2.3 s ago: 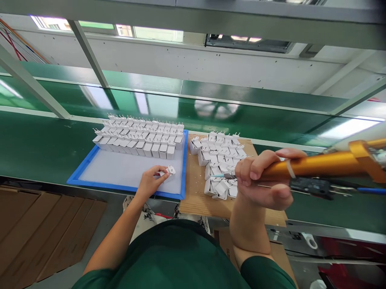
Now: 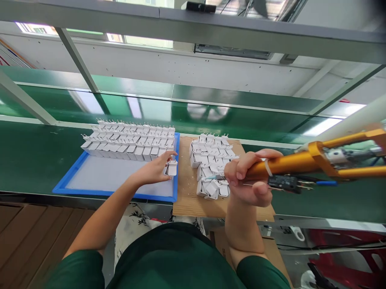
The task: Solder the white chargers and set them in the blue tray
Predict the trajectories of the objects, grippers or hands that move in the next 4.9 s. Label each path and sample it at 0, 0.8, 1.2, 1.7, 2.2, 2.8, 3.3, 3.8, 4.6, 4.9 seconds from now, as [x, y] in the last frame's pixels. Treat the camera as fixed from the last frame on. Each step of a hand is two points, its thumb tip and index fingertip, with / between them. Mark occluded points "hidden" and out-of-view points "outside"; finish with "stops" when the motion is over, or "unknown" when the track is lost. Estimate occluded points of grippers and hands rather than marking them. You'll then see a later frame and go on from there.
gold dispensing tool with blue tip: [285, 165] [283, 164] [278, 161] [275, 159] [281, 164] [284, 165] [283, 164] [285, 165] [291, 171] [292, 171]
white charger: [171, 169] [158, 175] [158, 174] [169, 176] [181, 185] [185, 185] [185, 185] [185, 183] [193, 185] [193, 184]
left hand: [170, 177]/[176, 156] [161, 178]/[158, 162] [162, 178]/[156, 167] [172, 181]/[169, 164] [177, 187]/[177, 167] [177, 187]/[178, 167] [178, 187]/[179, 167] [180, 188]/[180, 168] [198, 189]/[191, 169] [199, 188]/[192, 168]
right hand: [260, 185]/[260, 158] [259, 184]/[260, 157] [254, 183]/[254, 154] [239, 186]/[245, 152] [240, 190]/[248, 157] [243, 188]/[250, 159] [241, 187]/[247, 159] [244, 196]/[251, 162] [248, 200]/[250, 164] [249, 196]/[252, 165]

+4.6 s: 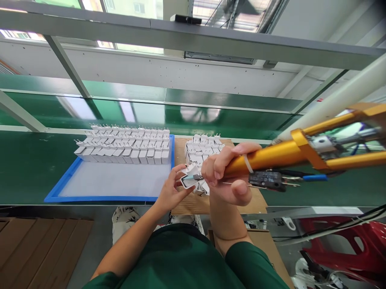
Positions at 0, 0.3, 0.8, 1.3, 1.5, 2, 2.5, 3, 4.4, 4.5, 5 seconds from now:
white charger: [189, 179] [189, 178] [188, 178] [188, 178] [188, 178] [188, 178] [179, 176] [148, 174] [149, 172] stops
left hand: [195, 186]/[187, 168] [195, 186]/[188, 167] [195, 186]/[188, 167] [194, 186]/[188, 167] [194, 186]/[188, 167] [194, 186]/[188, 168] [184, 184]/[178, 169] [154, 180]/[153, 168] [158, 177]/[158, 169] stops
right hand: [237, 185]/[237, 155] [237, 182]/[238, 155] [235, 183]/[238, 156] [236, 183]/[240, 157] [237, 184]/[242, 157] [235, 181]/[239, 156] [239, 193]/[240, 158] [246, 183]/[242, 154] [245, 177]/[244, 153] stops

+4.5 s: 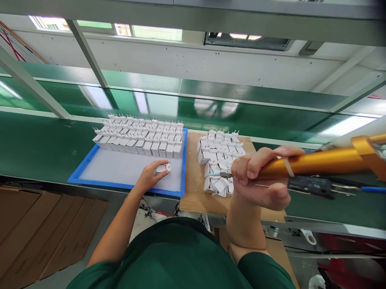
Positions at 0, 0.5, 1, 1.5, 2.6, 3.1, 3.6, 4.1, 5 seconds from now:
gold dispensing tool with blue tip: [311, 163] [311, 164] [313, 165] [311, 164] [305, 160] [293, 164] [285, 167] [316, 164] [314, 166]
white charger: [163, 169] [166, 169] [165, 170] [166, 170] [162, 170] [123, 159] [93, 151] stops
white charger: [209, 185] [209, 185] [209, 185] [209, 185] [209, 185] [209, 185] [209, 185] [209, 185] [168, 172]
left hand: [169, 170]/[169, 164] [171, 172]/[171, 165] [171, 171]/[171, 165] [167, 171]/[172, 166] [167, 172]/[166, 169] [132, 162]/[131, 156] [99, 154]/[95, 148] [211, 197]/[207, 177] [171, 177]/[170, 166]
right hand: [278, 187]/[280, 158] [280, 188]/[281, 157] [279, 189]/[281, 159] [278, 187]/[279, 157] [277, 178]/[276, 153] unknown

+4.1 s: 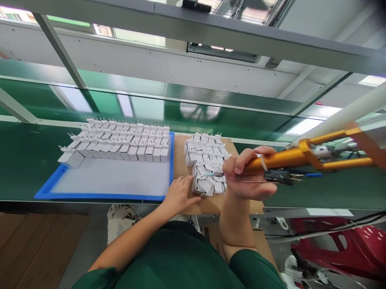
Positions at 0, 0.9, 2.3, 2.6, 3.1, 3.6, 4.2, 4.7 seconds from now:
gold dispensing tool with blue tip: [279, 161] [278, 163] [269, 153] [276, 157] [280, 158] [278, 158] [279, 157] [280, 160]
white charger: [197, 185] [155, 177] [176, 176] [179, 179] [180, 179] [179, 179] [178, 178] [189, 179]
left hand: [199, 198]/[194, 179] [158, 181]/[157, 170] [171, 182]/[173, 165] [175, 183]/[178, 166] [178, 183]/[178, 167] [178, 183]/[178, 167] [177, 184]/[177, 168] [192, 187]/[185, 170]
right hand: [274, 190]/[259, 156] [279, 190]/[260, 156] [250, 185]/[243, 150] [251, 187]/[246, 153] [250, 187]/[248, 154] [252, 190]/[246, 153] [253, 192]/[250, 154] [253, 202]/[250, 158]

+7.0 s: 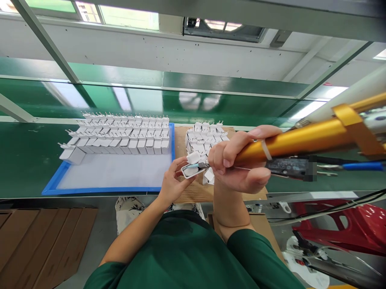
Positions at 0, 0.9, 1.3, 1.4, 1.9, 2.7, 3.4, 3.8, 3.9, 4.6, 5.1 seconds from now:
gold dispensing tool with blue tip: [293, 142] [285, 144] [287, 144] [287, 144] [288, 144] [287, 142] [285, 143] [286, 143] [286, 143] [285, 143] [259, 153]
white charger: [192, 169] [156, 166] [160, 162] [160, 162] [158, 166] [157, 167] [159, 168] [160, 170] [161, 169] [158, 170] [139, 165]
left hand: [196, 176]/[189, 159] [160, 172]/[158, 161] [163, 165]/[166, 156] [162, 165]/[166, 156] [160, 167]/[162, 157] [162, 171]/[164, 163] [163, 172]/[166, 164] [166, 172]/[169, 165] [166, 173]/[169, 167] [159, 171]/[166, 165] [142, 170]/[144, 164]
right hand: [261, 179]/[253, 141] [276, 180]/[260, 142] [282, 181]/[260, 144] [282, 181]/[260, 144] [282, 180]/[262, 144] [277, 177]/[260, 142] [276, 175]/[258, 141] [275, 175]/[258, 142] [276, 175]/[259, 142] [276, 173]/[259, 141] [271, 170]/[262, 138]

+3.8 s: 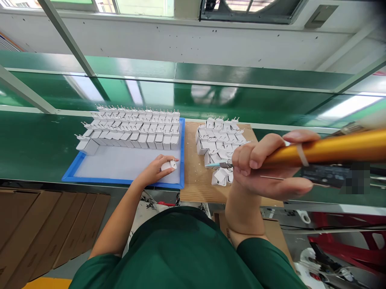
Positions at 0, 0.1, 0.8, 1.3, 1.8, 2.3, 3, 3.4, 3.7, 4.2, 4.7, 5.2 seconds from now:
gold dispensing tool with blue tip: [330, 150] [331, 150] [329, 150] [285, 157] [283, 154] [321, 155] [347, 159] [349, 159] [349, 159] [354, 164] [352, 163] [356, 164]
white charger: [168, 166] [169, 166] [166, 166] [148, 160] [91, 149] stops
white charger: [220, 177] [220, 177] [220, 177] [220, 177] [220, 177] [220, 177] [217, 174] [210, 171] [208, 172] [204, 170] [208, 172] [209, 172]
left hand: [174, 169]/[177, 162] [174, 169]/[177, 163] [167, 167]/[174, 160] [151, 164]/[153, 158] [102, 151]/[100, 146] [140, 158]/[137, 153] [214, 183]/[213, 173] [203, 179]/[207, 168] [205, 180]/[205, 166] [200, 177]/[203, 164] [201, 177]/[206, 164] [201, 177]/[206, 164]
right hand: [309, 189]/[288, 146] [310, 190]/[289, 146] [310, 186]/[289, 145] [299, 180]/[290, 140] [294, 176]/[289, 138] [304, 184]/[294, 143] [314, 195]/[300, 151] [316, 195]/[304, 152] [312, 194]/[303, 153] [311, 202]/[309, 156] [300, 194]/[301, 153] [296, 194]/[301, 155]

